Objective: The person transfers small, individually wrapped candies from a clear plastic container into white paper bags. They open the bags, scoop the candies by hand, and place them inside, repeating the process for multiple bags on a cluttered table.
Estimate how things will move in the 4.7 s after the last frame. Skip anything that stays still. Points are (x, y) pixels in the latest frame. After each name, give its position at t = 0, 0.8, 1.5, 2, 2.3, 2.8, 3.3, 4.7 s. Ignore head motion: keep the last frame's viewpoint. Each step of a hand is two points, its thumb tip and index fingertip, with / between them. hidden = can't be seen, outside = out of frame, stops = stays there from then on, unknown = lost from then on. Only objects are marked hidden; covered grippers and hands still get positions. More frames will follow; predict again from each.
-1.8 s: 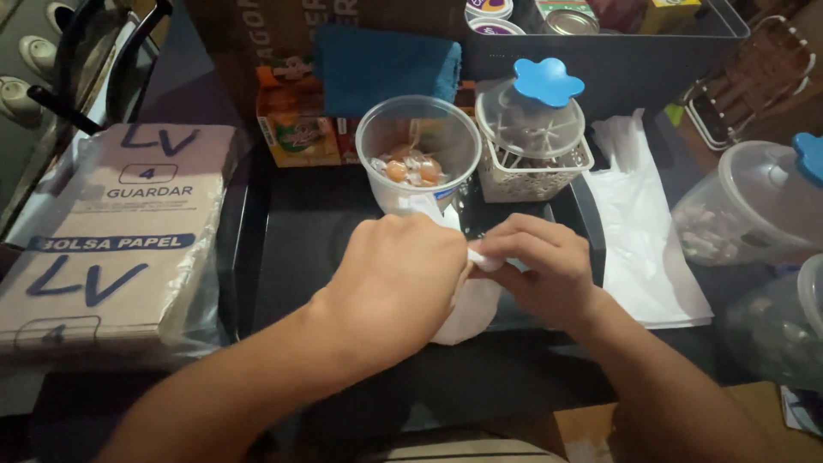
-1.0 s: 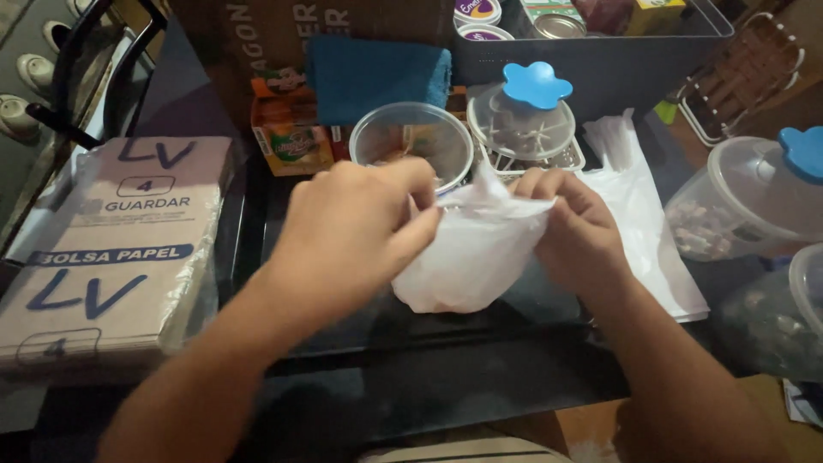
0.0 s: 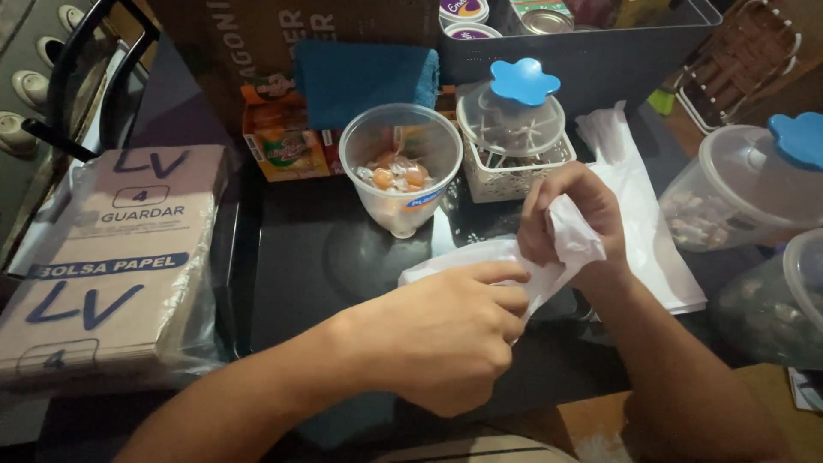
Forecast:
white plastic bag: (495, 268) (465, 294) (430, 283) (417, 285) (430, 282) (429, 285) (431, 281) (421, 287)
left hand: (487, 377)/(477, 364) (428, 305)/(425, 277) (391, 301)/(387, 256) (394, 308)/(376, 261) (398, 316)/(378, 229) (403, 316)/(369, 226) (397, 321)/(370, 230) (391, 319)/(370, 227)
right hand: (559, 219)/(544, 210) (489, 303)/(488, 261) (489, 292)/(480, 258) (448, 275)/(440, 266) (465, 177)/(464, 169) (405, 280)/(389, 265) (418, 182)/(412, 179) (430, 270)/(418, 252)

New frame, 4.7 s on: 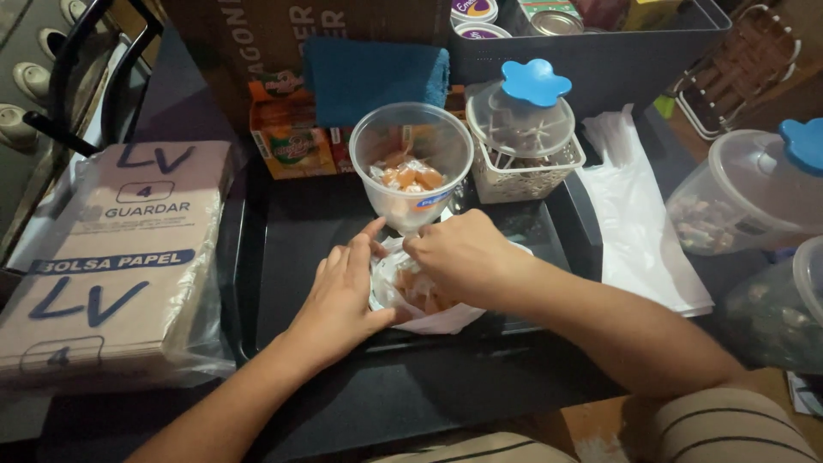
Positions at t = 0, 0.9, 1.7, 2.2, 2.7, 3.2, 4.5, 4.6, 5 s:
right hand: (441, 272)/(430, 254) (429, 292)/(433, 296) (451, 165)/(434, 101) (405, 285)/(400, 273) (405, 292)/(395, 274) (434, 245)/(430, 237) (462, 263)/(441, 241) (446, 236)/(428, 220) (438, 257)/(431, 254)

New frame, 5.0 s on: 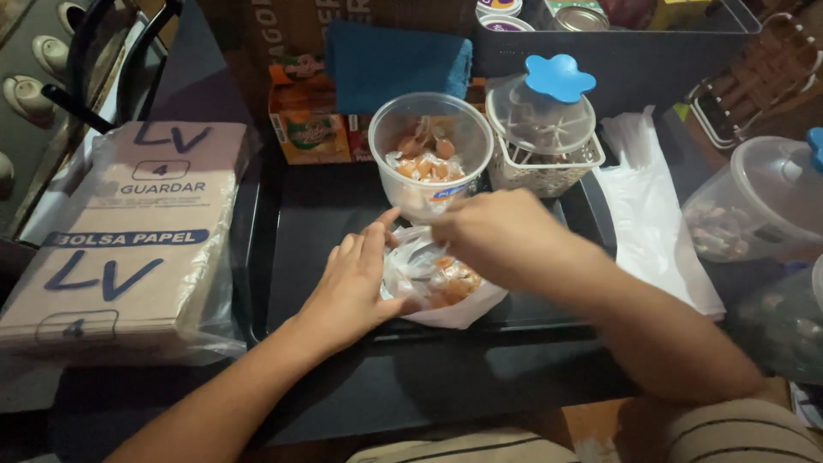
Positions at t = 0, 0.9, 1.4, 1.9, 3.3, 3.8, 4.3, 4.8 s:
left hand: (414, 311)/(397, 227) (408, 307)/(396, 221) stops
right hand: (453, 249)/(445, 246) (453, 271)/(448, 259) (465, 249)/(461, 243) (476, 180)/(475, 177) (439, 268)/(439, 263) (444, 273)/(440, 257) (449, 234)/(434, 204) (414, 277)/(410, 272)

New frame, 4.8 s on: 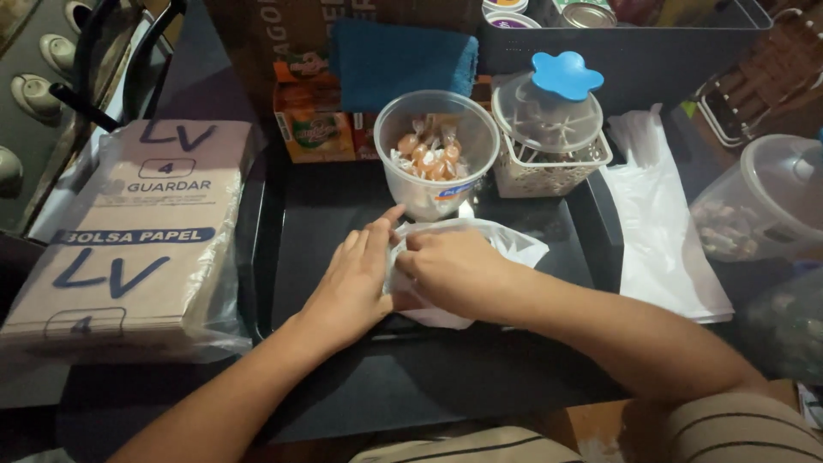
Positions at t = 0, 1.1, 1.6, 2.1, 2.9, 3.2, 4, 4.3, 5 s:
left hand: (413, 304)/(402, 214) (416, 310)/(400, 209) (396, 292)/(401, 224) (413, 299)/(399, 225) (415, 300)/(404, 215) (414, 298)/(398, 233) (409, 292)/(398, 227) (410, 289)/(395, 233) (415, 289)/(401, 231)
right hand: (419, 275)/(415, 271) (461, 162)/(442, 128) (419, 301)/(426, 287) (490, 167)/(481, 161) (482, 142)/(465, 99) (473, 258)/(459, 245) (472, 156)/(466, 123) (477, 244)/(476, 240) (473, 180)/(466, 176)

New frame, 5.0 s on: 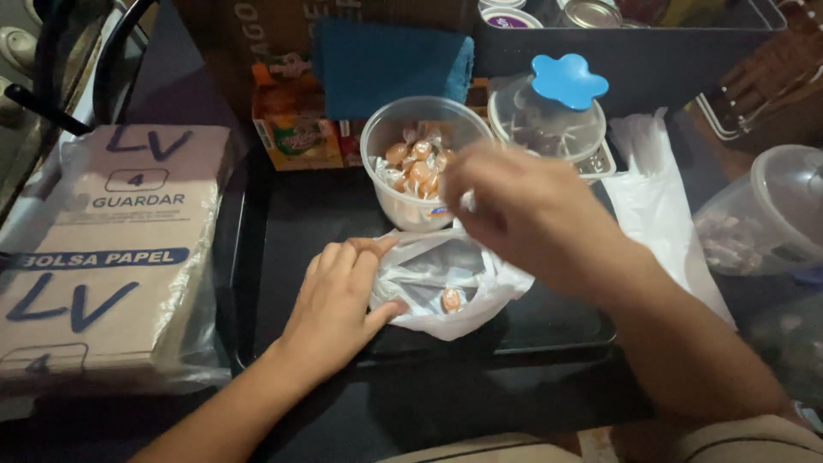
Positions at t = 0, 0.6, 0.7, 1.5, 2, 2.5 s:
white plastic bag: (447, 283) (429, 290) (428, 287) (452, 282) (452, 278) (452, 259)
wrapped orange candy: (451, 301) (447, 252) (446, 242) (436, 147) hidden hidden
left hand: (404, 312)/(390, 251) (403, 310)/(388, 258) (402, 311)/(392, 250) (400, 308)/(392, 252) (394, 282)/(396, 239) (441, 308)/(435, 278)
right hand: (466, 208)/(458, 208) (454, 305)/(446, 295) (446, 300)/(449, 291) (449, 167)/(446, 151) (527, 226)/(518, 224) (524, 233)/(518, 230)

